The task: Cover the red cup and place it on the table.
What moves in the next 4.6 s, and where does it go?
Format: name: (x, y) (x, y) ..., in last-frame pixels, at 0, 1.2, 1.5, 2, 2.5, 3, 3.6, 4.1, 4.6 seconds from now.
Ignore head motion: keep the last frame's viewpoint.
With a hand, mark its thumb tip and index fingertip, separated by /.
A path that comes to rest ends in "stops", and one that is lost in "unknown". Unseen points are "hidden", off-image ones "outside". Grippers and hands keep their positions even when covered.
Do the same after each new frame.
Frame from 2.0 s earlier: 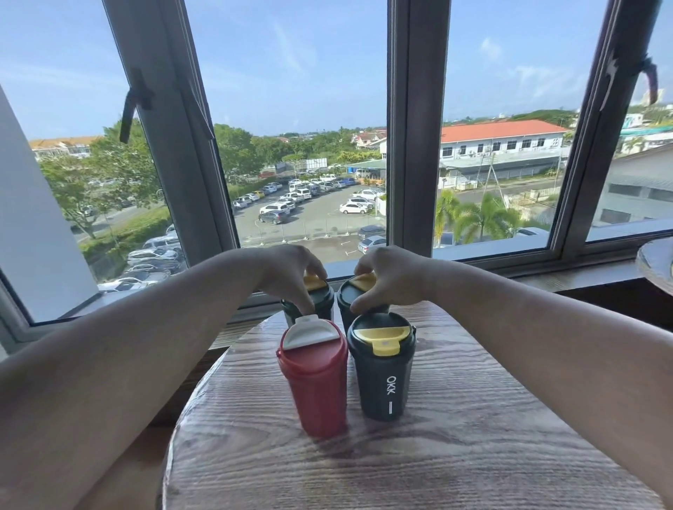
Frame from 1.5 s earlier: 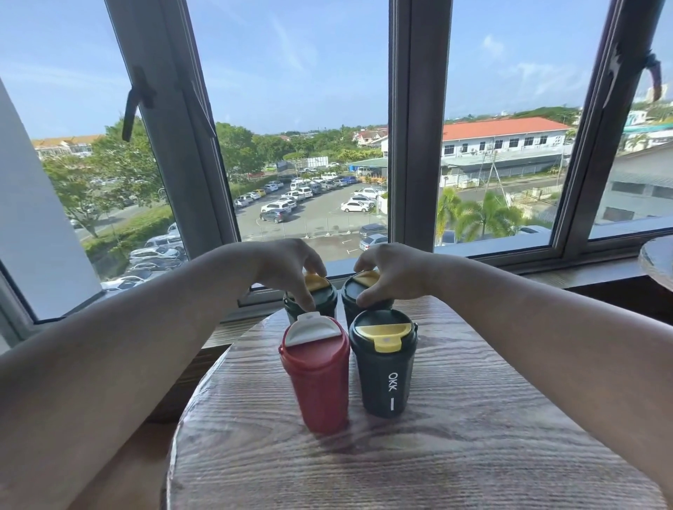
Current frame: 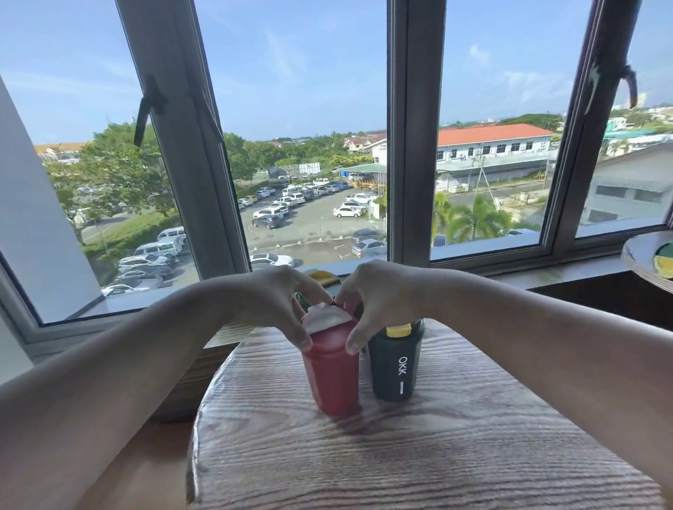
red cup with white lid flap: (331, 363) (328, 363) (331, 369) (340, 366) (340, 365) (342, 365) (348, 367) (356, 373) (356, 373)
green cup with yellow lid flap: (395, 360) (395, 360) (395, 360) (395, 360) (393, 351) (402, 350) (404, 351) (409, 356) (409, 356)
left hand: (308, 348)/(330, 306) (306, 354)/(293, 332) (319, 349)/(311, 321) (342, 346)/(317, 320) (343, 346)/(329, 327) (342, 348)/(325, 332) (347, 349)/(331, 315) (321, 287)/(318, 276) (317, 303)/(335, 269)
right hand: (346, 353)/(341, 317) (351, 339)/(341, 328) (333, 353)/(346, 334) (348, 345)/(329, 326) (386, 340)/(381, 297) (413, 339)/(379, 295) (398, 339)/(390, 290) (379, 281)/(387, 270) (365, 292)/(362, 267)

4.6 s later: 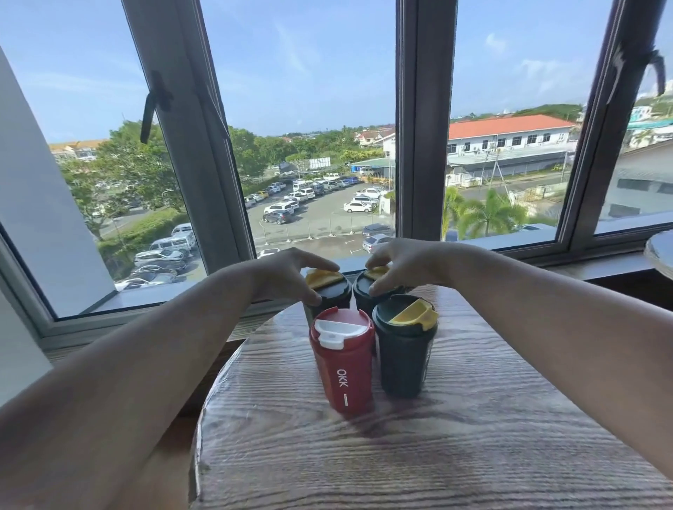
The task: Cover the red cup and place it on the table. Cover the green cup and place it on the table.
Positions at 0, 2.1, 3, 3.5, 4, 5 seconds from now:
left hand: (321, 302)/(340, 267) (637, 338)/(628, 309) outside unknown
right hand: (370, 291)/(367, 265) outside outside outside outside outside

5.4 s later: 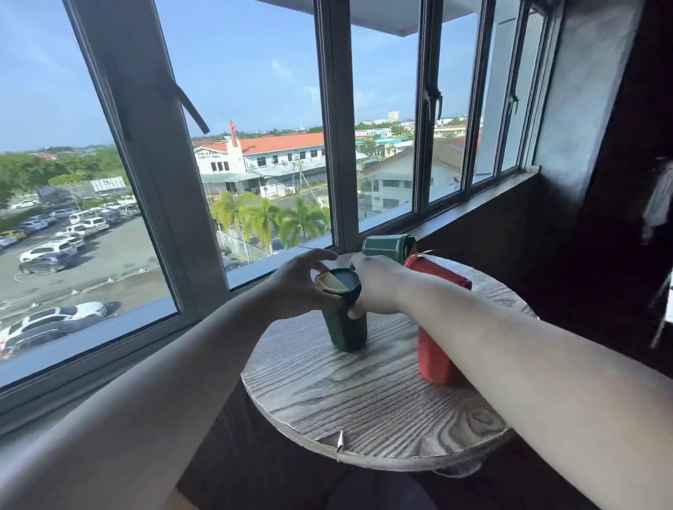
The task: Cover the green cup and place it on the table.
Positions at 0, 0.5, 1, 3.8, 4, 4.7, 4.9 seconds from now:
green cup with yellow lid flap: (343, 312) (348, 312) (352, 300) (347, 281) stops
red cup with white lid flap: (440, 355) (440, 355) (440, 355) (401, 313) stops
left hand: (342, 303)/(337, 260) (340, 298)/(329, 271) (347, 286)/(333, 266) unknown
right hand: (350, 318)/(352, 272) (339, 296)/(361, 283) (347, 287)/(370, 273) (424, 299)/(403, 271) (417, 295)/(401, 269) (422, 291)/(405, 264) (432, 296)/(419, 262)

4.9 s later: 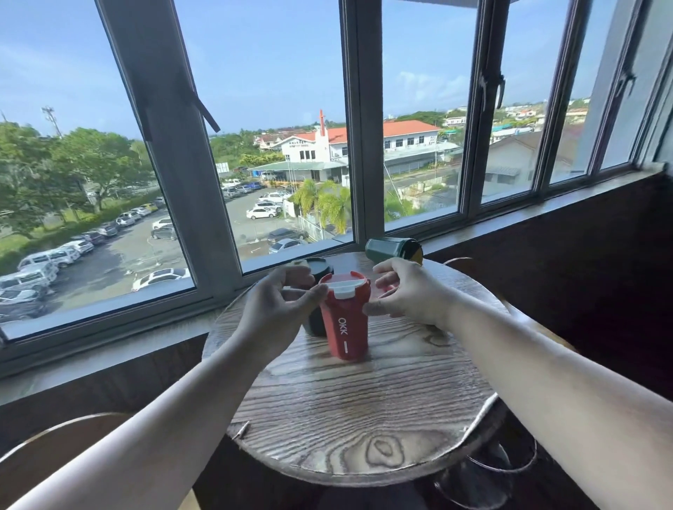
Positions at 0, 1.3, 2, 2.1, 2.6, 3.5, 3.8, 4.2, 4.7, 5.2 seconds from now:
red cup with white lid flap: (409, 290) (409, 290) (406, 299) (404, 291) (395, 275) (377, 288) (377, 290) (372, 291) stops
left hand: (327, 283)/(313, 270) (410, 262)/(394, 249) (402, 280)/(393, 271) (401, 276)/(393, 262) (396, 250)/(386, 246) (387, 267)/(373, 248) (386, 265)/(372, 260) (383, 265)/(366, 258) (382, 249)/(363, 244) (388, 220)/(377, 218)
right hand: (360, 310)/(375, 271) (421, 280)/(413, 264) (417, 282)/(404, 269) (414, 279)/(404, 259) (403, 262)/(405, 236) (398, 277)/(379, 253) (394, 272)/(372, 255) (389, 272)/(371, 255) (396, 274)/(373, 251) (416, 247)/(410, 231)

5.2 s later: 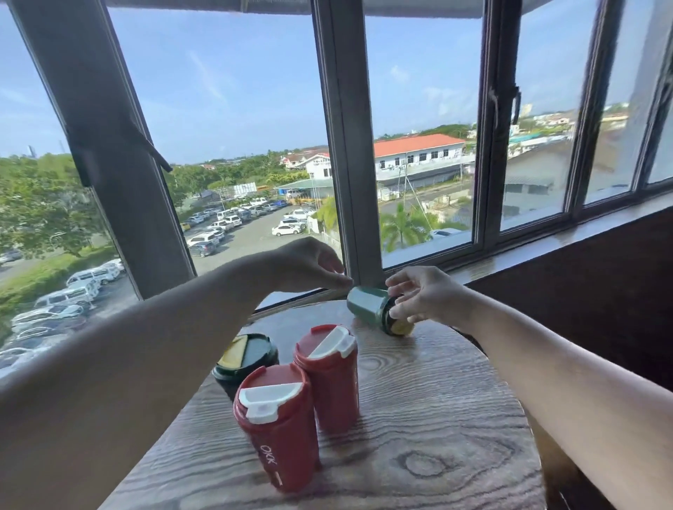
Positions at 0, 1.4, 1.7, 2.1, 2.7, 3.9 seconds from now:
green cup with yellow lid flap: (379, 310) (390, 304) (373, 296) (333, 297) (301, 311) (296, 321)
left hand: (353, 282)/(344, 275) (383, 317)/(396, 291) (373, 307)/(379, 280) (326, 305)/(331, 268) (300, 311)/(285, 293) (283, 313)/(286, 289)
right hand: (394, 315)/(390, 290) (385, 329)/(396, 299) (381, 317)/(387, 275) (344, 303)/(344, 270) (315, 308)/(314, 283) (311, 311)/(306, 288)

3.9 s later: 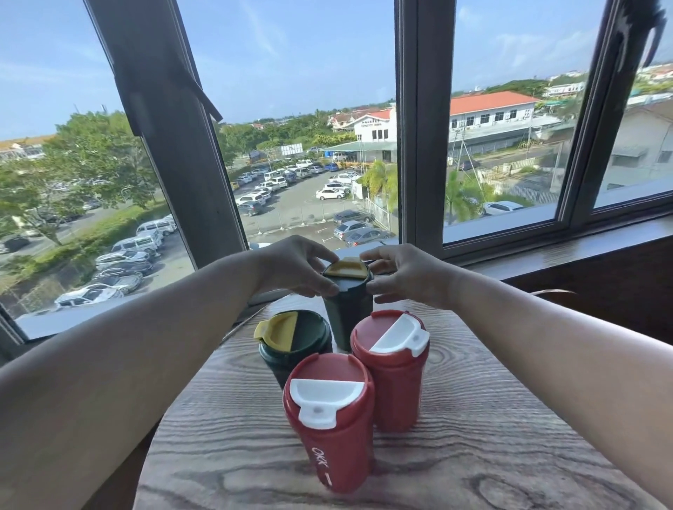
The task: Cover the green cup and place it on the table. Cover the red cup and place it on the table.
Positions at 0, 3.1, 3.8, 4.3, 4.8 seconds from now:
left hand: (335, 291)/(339, 263) outside unknown

